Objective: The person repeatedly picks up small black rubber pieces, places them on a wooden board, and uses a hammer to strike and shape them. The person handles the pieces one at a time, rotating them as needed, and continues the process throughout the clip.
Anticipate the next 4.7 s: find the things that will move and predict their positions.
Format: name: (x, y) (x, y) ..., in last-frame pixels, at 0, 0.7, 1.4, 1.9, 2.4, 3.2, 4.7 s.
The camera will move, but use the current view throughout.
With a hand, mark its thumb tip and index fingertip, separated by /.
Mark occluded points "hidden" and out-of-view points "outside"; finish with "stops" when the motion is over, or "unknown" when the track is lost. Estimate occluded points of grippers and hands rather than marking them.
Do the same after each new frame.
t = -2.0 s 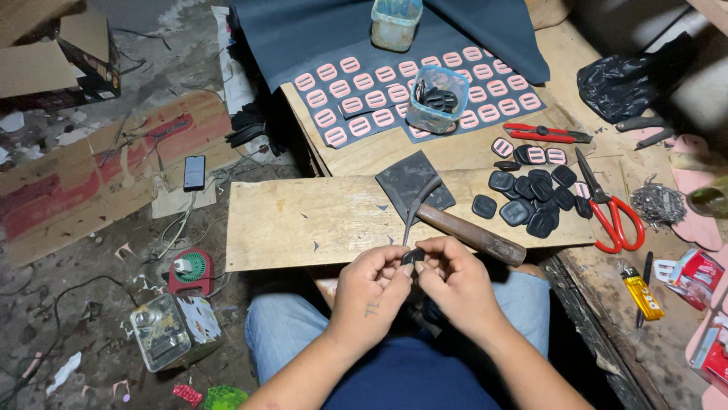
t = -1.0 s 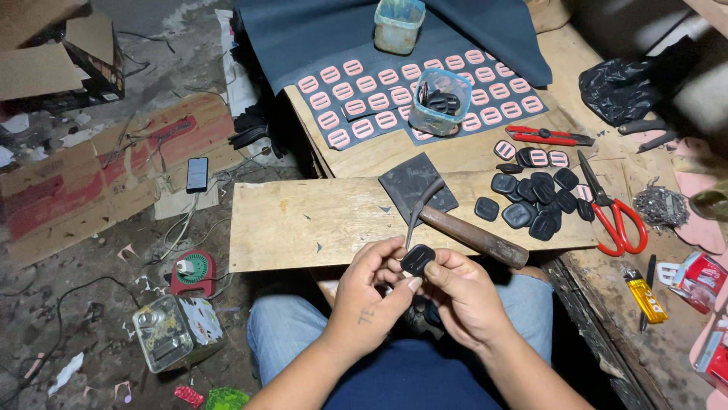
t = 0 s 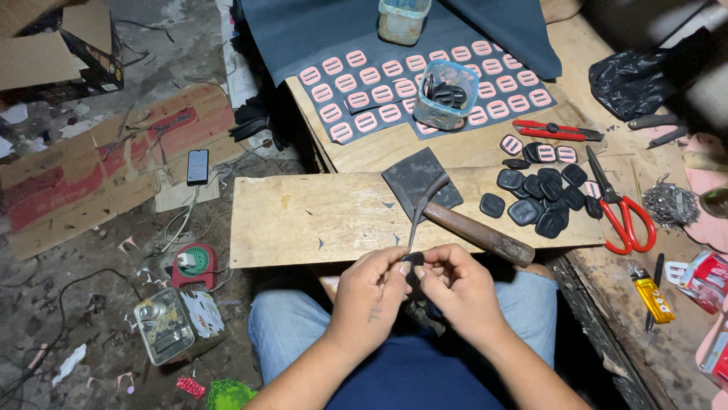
wooden-handled hammer: (462, 225) (462, 225) (456, 224) (438, 252) (430, 252) (429, 254) (423, 258)
black rubber buckle piece with pink back: (413, 263) (408, 269) (392, 246) (389, 246) (388, 247) (390, 247) (385, 243)
left hand: (404, 268)/(408, 254) (408, 276)/(408, 258) (395, 265)/(389, 251) (393, 263)/(386, 238) (395, 263)/(383, 233) (381, 256)/(378, 245) (390, 262)/(379, 240)
right hand: (421, 274)/(424, 263) (424, 282)/(419, 270) (458, 238)/(466, 213) (445, 276)/(446, 247) (436, 276)/(437, 245) (435, 277)/(439, 246) (427, 280)/(426, 256)

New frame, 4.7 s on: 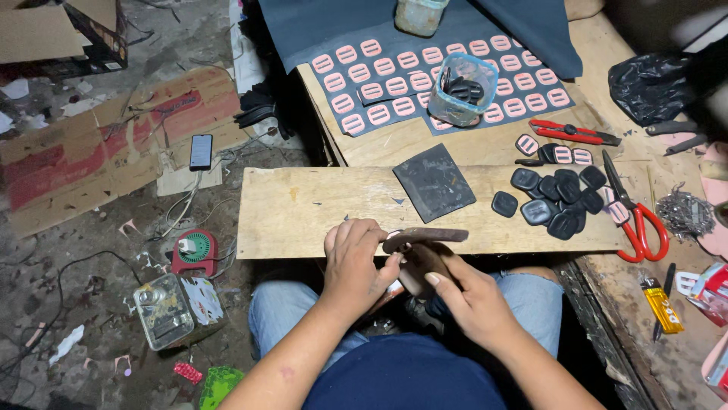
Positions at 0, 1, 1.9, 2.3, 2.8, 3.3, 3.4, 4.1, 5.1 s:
wooden-handled hammer: (432, 257) (473, 264) (457, 309) (463, 306) (451, 310) (468, 302) (471, 301) (453, 310) (447, 307)
black rubber buckle piece with pink back: (394, 240) (400, 238) (418, 257) (411, 250) (419, 262) (413, 257) (412, 260) (414, 268) (422, 267)
left hand: (398, 259)/(387, 237) (402, 252)/(390, 256) (409, 261)/(415, 250) (400, 251)/(409, 239) (406, 269)/(419, 257) (403, 260)/(411, 245) (407, 261)/(411, 247) (411, 274)/(418, 269) (407, 277)/(421, 262)
right hand: (434, 279)/(433, 255) (462, 280)/(469, 263) (446, 311)/(437, 278) (449, 307)/(445, 275) (437, 314)/(432, 282) (453, 310)/(451, 279) (451, 311)/(450, 280) (441, 308)/(438, 278) (432, 306)/(431, 279)

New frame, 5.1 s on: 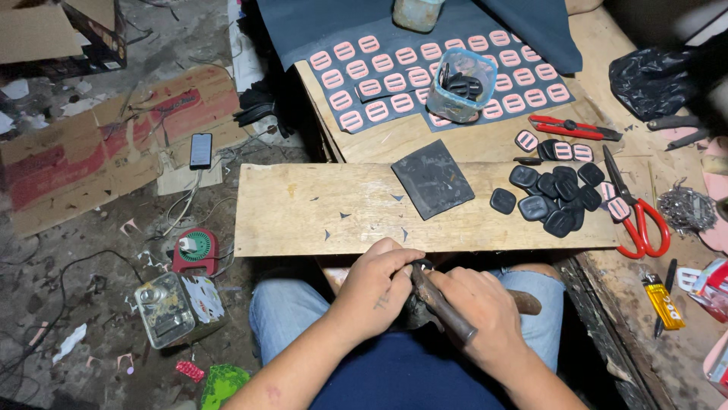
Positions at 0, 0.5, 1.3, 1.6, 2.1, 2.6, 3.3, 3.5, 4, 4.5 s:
wooden-handled hammer: (445, 304) (478, 262) (440, 248) (451, 249) (434, 248) (450, 253) (443, 242) (443, 245) (426, 248) (444, 235)
black rubber buckle piece with pink back: (421, 264) (407, 236) stops
left hand: (405, 274)/(420, 259) (393, 244)/(399, 232) (397, 249)/(392, 228) (397, 249)/(393, 226) (396, 250)/(396, 229) (396, 253)/(397, 232) (399, 257)/(402, 246) (399, 254)/(397, 242) (397, 256)/(391, 231) (403, 252)/(391, 236)
right hand: (431, 303)/(430, 276) (469, 274)/(472, 249) (433, 258)/(424, 222) (450, 267)/(439, 235) (440, 268)/(433, 243) (442, 268)/(438, 234) (432, 252)/(430, 225) (435, 261)/(429, 229) (425, 258)/(413, 224) (425, 245)/(423, 219)

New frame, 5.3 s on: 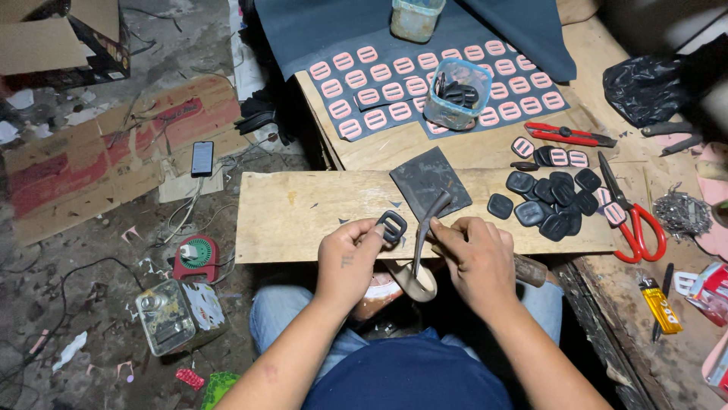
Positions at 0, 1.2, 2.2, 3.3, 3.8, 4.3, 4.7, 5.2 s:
black rubber buckle piece with pink back: (391, 227) (465, 174) hidden hidden hidden hidden hidden hidden
black rubber buckle piece with pink back: (500, 206) hidden (493, 205) (423, 269) (425, 270) (422, 271) (436, 271) (426, 264)
left hand: (381, 229)/(391, 225) (401, 232)/(402, 226) (406, 235)/(403, 224) (422, 279)/(423, 254) (415, 277)/(420, 253) (413, 271)/(414, 255) (418, 283)/(430, 266) (408, 259)/(417, 256)
right hand: (441, 250)/(431, 222) (477, 172)/(471, 172) (489, 212)/(501, 205) (434, 282)/(428, 267) (440, 277)/(438, 273) (433, 282)/(429, 268) (431, 282)/(433, 262) (440, 284)/(436, 266)

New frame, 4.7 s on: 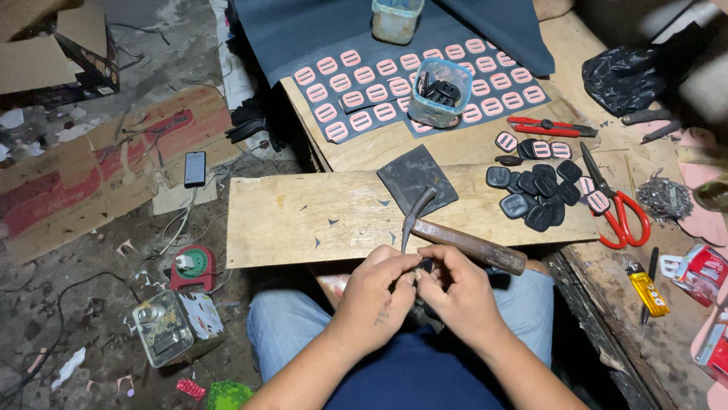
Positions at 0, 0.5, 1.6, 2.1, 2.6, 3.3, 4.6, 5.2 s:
wooden-handled hammer: (454, 239) (454, 239) (454, 239) (450, 240) (459, 229) (421, 233) (421, 253) (420, 245)
black rubber buckle piece with pink back: (424, 265) (415, 259) (418, 253) (393, 241) (390, 235) (387, 235) (391, 246) (391, 247)
left hand: (408, 279)/(419, 261) (399, 256)/(407, 252) (399, 262)/(401, 251) (384, 239)/(388, 227) (385, 246)/(381, 230) (387, 249)/(386, 213) (393, 263)/(386, 234) (392, 263)/(386, 238)
right hand: (423, 278)/(424, 258) (430, 279)/(426, 261) (418, 285)/(405, 267) (437, 264)/(431, 242) (463, 255)/(467, 229) (433, 263)/(424, 228) (435, 284)/(429, 251) (426, 273)/(424, 237)

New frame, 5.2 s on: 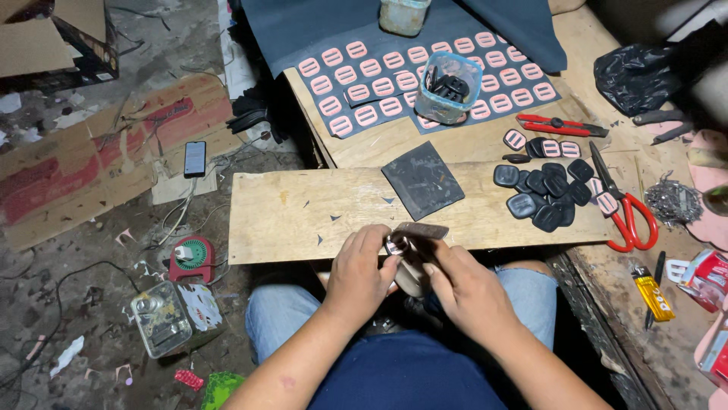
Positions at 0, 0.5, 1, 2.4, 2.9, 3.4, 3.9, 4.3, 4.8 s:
wooden-handled hammer: (424, 245) (435, 242) (460, 285) (438, 309) (437, 310) (434, 312) (445, 303) (441, 305) (440, 310)
black rubber buckle piece with pink back: (395, 245) (398, 243) (390, 235) (402, 247) (413, 255) (399, 251) (404, 261) (403, 269) (392, 261)
left hand: (395, 262)/(389, 236) (399, 263)/(395, 252) (382, 239)/(387, 232) (387, 250)/(392, 244) (398, 257)/(404, 254) (386, 253)/(390, 249) (393, 264)/(400, 251) (393, 273)/(399, 261) (383, 264)/(394, 250)
right hand: (429, 272)/(429, 236) (443, 266)/(438, 238) (443, 290)/(445, 274) (427, 311)/(427, 289) (427, 312)/(424, 287) (420, 311)/(421, 291) (419, 304)/(424, 292) (421, 312)/(423, 291) (421, 315)/(425, 297)

